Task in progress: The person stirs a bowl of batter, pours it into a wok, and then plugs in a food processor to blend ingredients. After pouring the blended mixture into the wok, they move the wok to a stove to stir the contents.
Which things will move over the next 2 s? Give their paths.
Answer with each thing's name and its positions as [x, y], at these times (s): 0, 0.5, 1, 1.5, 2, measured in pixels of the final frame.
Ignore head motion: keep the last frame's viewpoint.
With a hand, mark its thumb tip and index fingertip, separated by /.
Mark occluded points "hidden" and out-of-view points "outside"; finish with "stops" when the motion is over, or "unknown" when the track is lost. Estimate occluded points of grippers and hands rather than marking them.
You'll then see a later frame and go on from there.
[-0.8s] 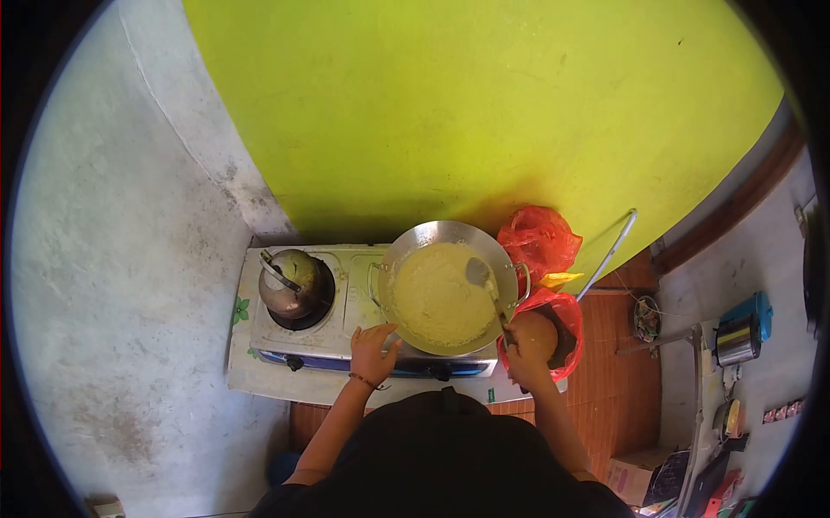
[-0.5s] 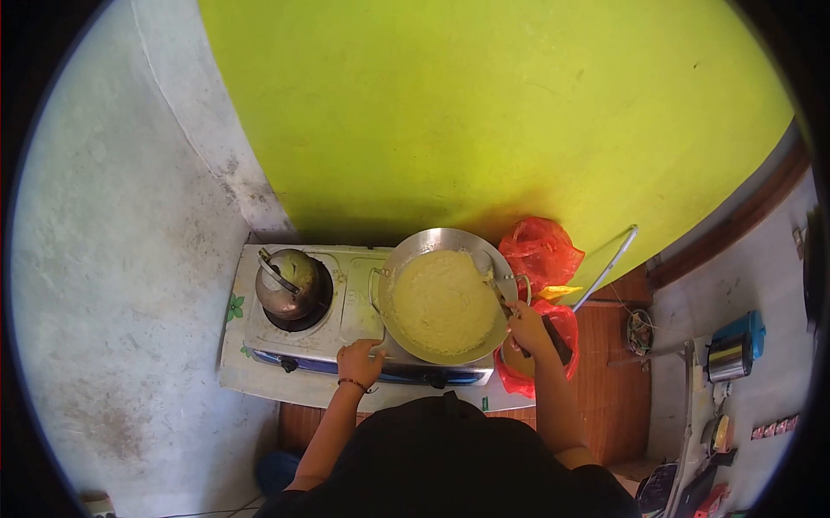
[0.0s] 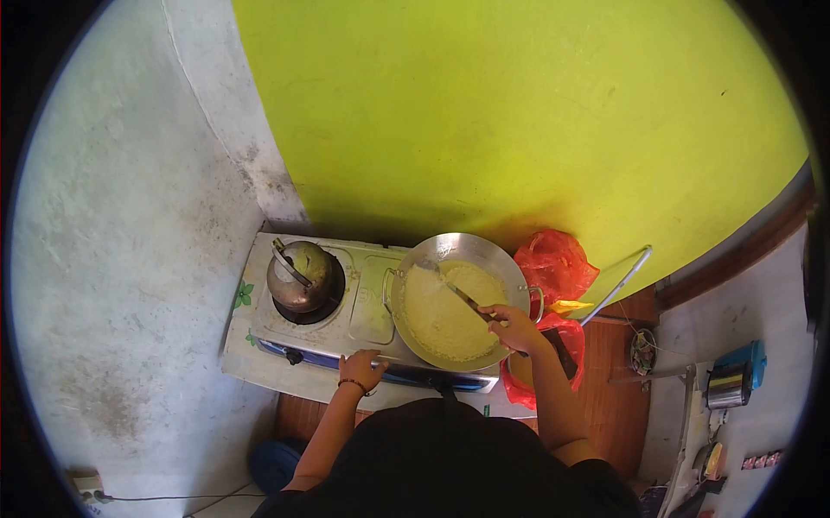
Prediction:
metal spatula with black handle: [453, 287] [453, 294] [451, 341] [454, 334] [466, 338]
left hand: [387, 366]/[378, 353] [400, 378]/[391, 362] [395, 367]/[393, 352] [378, 328]/[373, 297] [379, 331]/[383, 297]
right hand: [493, 327]/[484, 310] [462, 340]/[465, 320] [492, 389]/[484, 370] [480, 380]/[476, 360] [493, 385]/[491, 362]

